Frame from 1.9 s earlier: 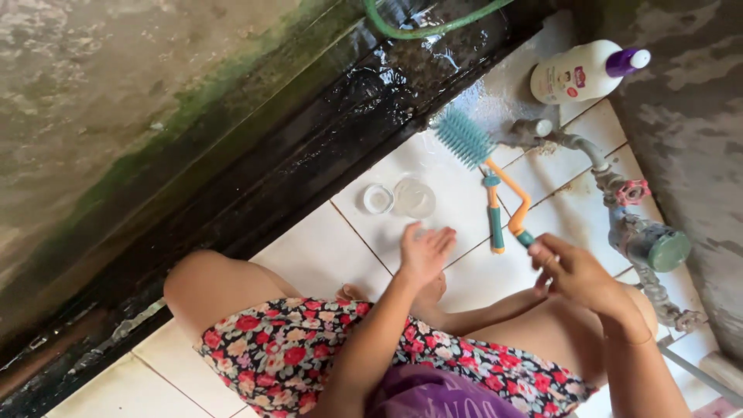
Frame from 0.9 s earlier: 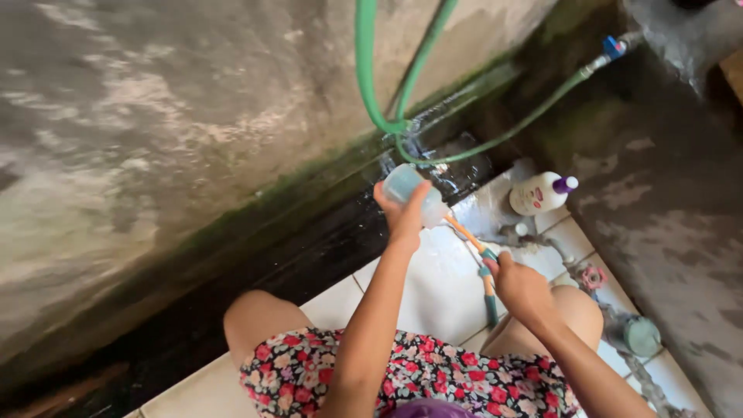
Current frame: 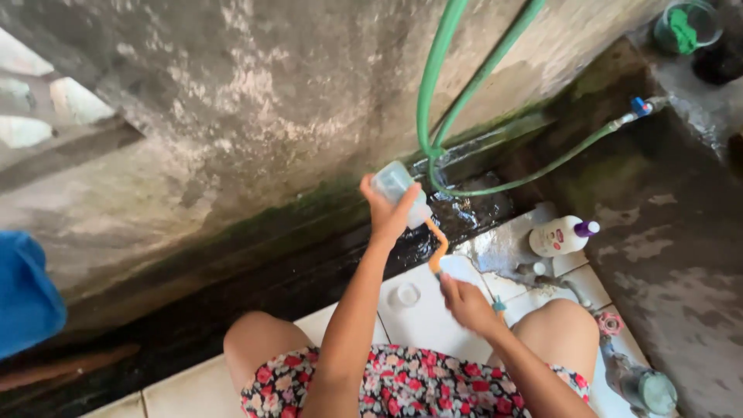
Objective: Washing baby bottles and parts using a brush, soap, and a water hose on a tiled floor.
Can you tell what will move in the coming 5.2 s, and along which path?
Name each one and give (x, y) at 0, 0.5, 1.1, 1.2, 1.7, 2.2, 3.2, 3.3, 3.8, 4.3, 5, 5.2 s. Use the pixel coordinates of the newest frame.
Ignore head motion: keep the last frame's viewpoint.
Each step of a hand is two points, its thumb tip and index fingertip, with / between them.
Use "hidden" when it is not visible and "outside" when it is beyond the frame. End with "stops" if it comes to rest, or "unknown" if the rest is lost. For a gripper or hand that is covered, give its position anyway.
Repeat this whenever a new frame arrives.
clear baby bottle: (402, 194) (413, 198) (420, 178) (422, 182) (422, 189) (390, 186) (381, 204) (369, 187) (368, 216) (375, 190) (367, 182) (371, 184)
large teal and orange bottle brush: (442, 245) (433, 259) (443, 235) (445, 242) (449, 239) (445, 243) (447, 246) (438, 242) (436, 255) (445, 237) (437, 240) (446, 231)
left hand: (417, 188)/(388, 174) (423, 185)/(388, 171) (436, 178)/(387, 157) (434, 182)/(395, 161) (431, 187)/(389, 174) (405, 183)/(381, 172) (380, 185)/(351, 180) (390, 182)/(345, 171) (393, 207)/(358, 179) (388, 191)/(355, 168) (381, 174)/(340, 163) (359, 171)/(361, 164)
right hand: (440, 277)/(440, 304) (439, 280)/(443, 312) (447, 270)/(457, 292) (447, 272)/(455, 300) (446, 270)/(449, 293) (449, 278)/(458, 300) (463, 275)/(487, 285) (459, 275)/(482, 282) (456, 285)/(480, 293) (461, 276)/(480, 291) (458, 269)/(481, 272) (463, 267)/(486, 284)

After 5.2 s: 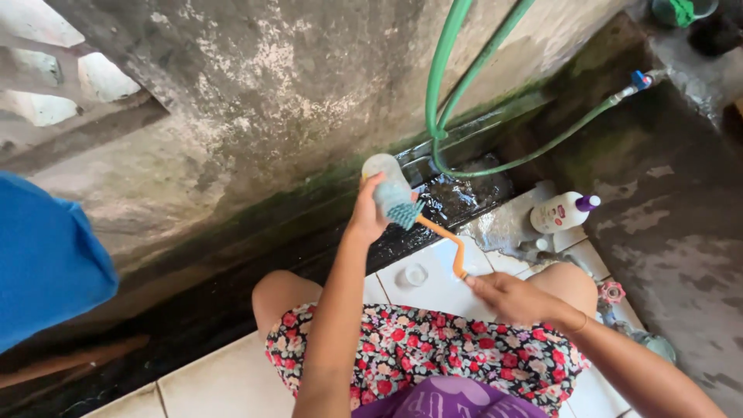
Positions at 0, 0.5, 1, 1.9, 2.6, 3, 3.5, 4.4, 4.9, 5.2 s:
clear baby bottle: (388, 186) (396, 205) (386, 211) (391, 190) (407, 179) (411, 173) (443, 186) (405, 212) (396, 215) (389, 223)
large teal and orange bottle brush: (457, 242) (456, 251) (452, 266) (420, 250) (448, 233) (454, 231) (445, 259) (429, 267) (421, 272) (401, 284)
left hand: (380, 170)/(380, 165) (389, 191)/(369, 181) (391, 189)/(360, 181) (405, 181)/(359, 164) (417, 160)/(415, 158) (435, 163)/(413, 155) (455, 175)/(423, 152) (415, 203)/(374, 193) (410, 210)/(381, 192) (403, 215)/(355, 196)
right hand: (471, 279)/(491, 300) (466, 288)/(485, 303) (464, 297)/(484, 306) (421, 277)/(425, 311) (440, 262)/(437, 293) (445, 264)/(443, 288) (442, 281)/(440, 314) (419, 296)/(420, 318) (416, 298)/(414, 328) (404, 302)/(403, 331)

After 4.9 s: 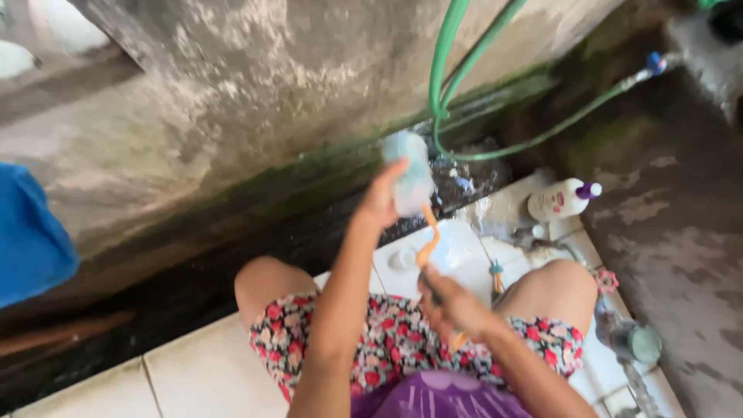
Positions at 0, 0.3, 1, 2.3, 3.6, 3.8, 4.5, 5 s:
clear baby bottle: (409, 173) (401, 182) (362, 193) (384, 195) (424, 265) (424, 260) (440, 304) (440, 304)
large teal and orange bottle brush: (435, 236) (414, 248) (432, 259) (441, 264) (437, 216) stops
small teal and orange nipple brush: (497, 279) (497, 279) (497, 279) (497, 279) (463, 236) (469, 242) (441, 239) (408, 233)
bottle nipple with white ring: (404, 259) (404, 259) (404, 259) (404, 259) (404, 259) (404, 259) (389, 205) (349, 210)
clear bottle cap: (402, 261) (402, 261) (402, 261) (402, 261) (402, 261) (402, 261) (387, 203) (332, 192)
left hand: (425, 168)/(392, 148) (417, 173)/(363, 152) (341, 176)/(373, 172) (395, 192)/(368, 166) (412, 247)/(427, 256) (404, 251)/(420, 270) (377, 226)/(387, 229) (409, 197)/(387, 182)
right hand: (429, 262)/(426, 292) (417, 267)/(414, 295) (442, 285)/(457, 314) (443, 299)/(456, 326) (455, 245)/(461, 246) (461, 258)/(479, 249) (454, 261)/(456, 245) (414, 256)/(417, 233)

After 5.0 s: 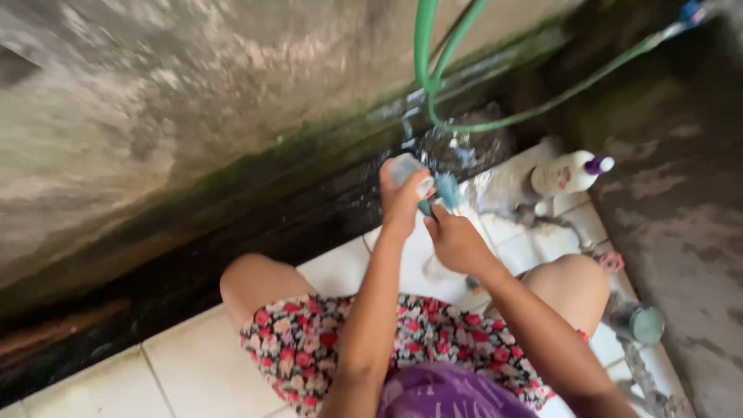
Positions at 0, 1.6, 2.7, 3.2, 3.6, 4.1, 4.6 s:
small teal and orange nipple brush: (426, 207) (458, 207) (425, 216) (422, 189) (432, 181) (429, 188) (412, 166)
bottle nipple with white ring: (416, 180) (467, 170) (415, 187) (404, 161) (414, 150) (370, 142) (388, 162)
clear bottle cap: (405, 170) (463, 158) (404, 174) (380, 216) (387, 229) (391, 256) (391, 256)
left hand: (424, 177)/(404, 163) (468, 167)/(445, 141) (423, 165)/(395, 152) (370, 197)/(383, 204) (371, 215)/(385, 227) (405, 152)/(387, 137) (413, 172)/(379, 142)
right hand: (429, 228)/(431, 209) (458, 204)/(445, 215) (418, 218)/(426, 216) (429, 203)/(417, 205) (435, 195)/(424, 197) (439, 198)/(428, 204) (420, 179)/(433, 185)

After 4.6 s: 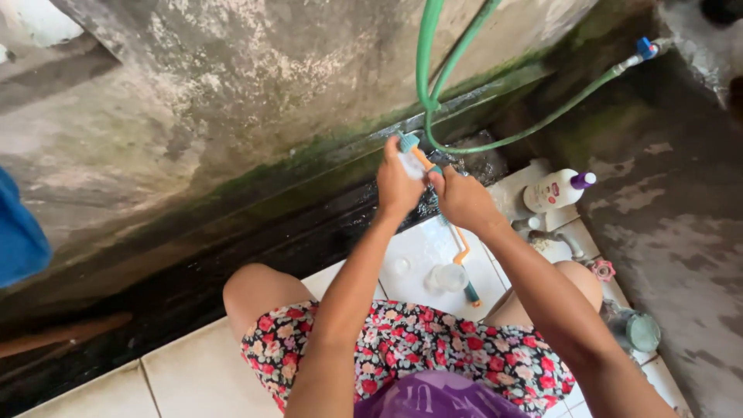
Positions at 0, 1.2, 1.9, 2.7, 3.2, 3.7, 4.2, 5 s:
small teal and orange nipple brush: (430, 167) (438, 174) (426, 183) (436, 183) (429, 176) (425, 205) (421, 213) (424, 201)
bottle nipple with white ring: (410, 165) (406, 155) (412, 156) (421, 155) (401, 153) (410, 180) (365, 211) (436, 238)
clear bottle cap: (399, 266) (399, 266) (399, 266) (399, 266) (399, 266) (399, 266) (383, 260) (369, 255)
left hand: (427, 171)/(393, 138) (432, 158)/(399, 123) (415, 145)/(423, 148) (447, 162)/(438, 154) (404, 138)/(409, 139) (430, 178)/(412, 175) (370, 205)/(375, 210) (386, 253)/(373, 233)
right hand: (435, 180)/(447, 186) (443, 183)/(448, 194) (429, 194)/(438, 202) (441, 189)/(450, 200) (422, 202)/(436, 197) (419, 206)/(433, 209) (418, 228)/(427, 221) (420, 212)/(427, 209)

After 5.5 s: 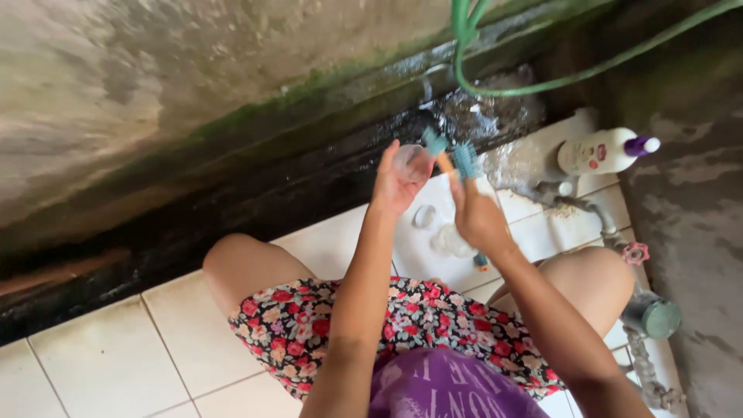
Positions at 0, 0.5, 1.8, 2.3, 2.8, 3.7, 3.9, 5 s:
clear baby bottle: (453, 242) (453, 242) (453, 242) (453, 242) (453, 242) (437, 234) (413, 197) (414, 152)
small teal and orange nipple brush: (449, 171) (503, 165) outside hidden hidden (499, 187) stops
clear bottle cap: (412, 164) (520, 99) (384, 162) (385, 217) (390, 240) stops
green water hose: (460, 20) (460, 20) (460, 20) (460, 20) (460, 20) (460, 20) outside (610, 128)
left hand: (404, 146)/(424, 154) (518, 102)/(506, 82) (381, 146)/(389, 154) (403, 231)/(384, 206) (424, 233)/(389, 185) (460, 237)/(434, 208) (439, 196)/(407, 169) (427, 172)/(401, 143)
right hand: (453, 187)/(457, 186) (503, 168)/(478, 207) (739, 49)/(732, 48) unknown

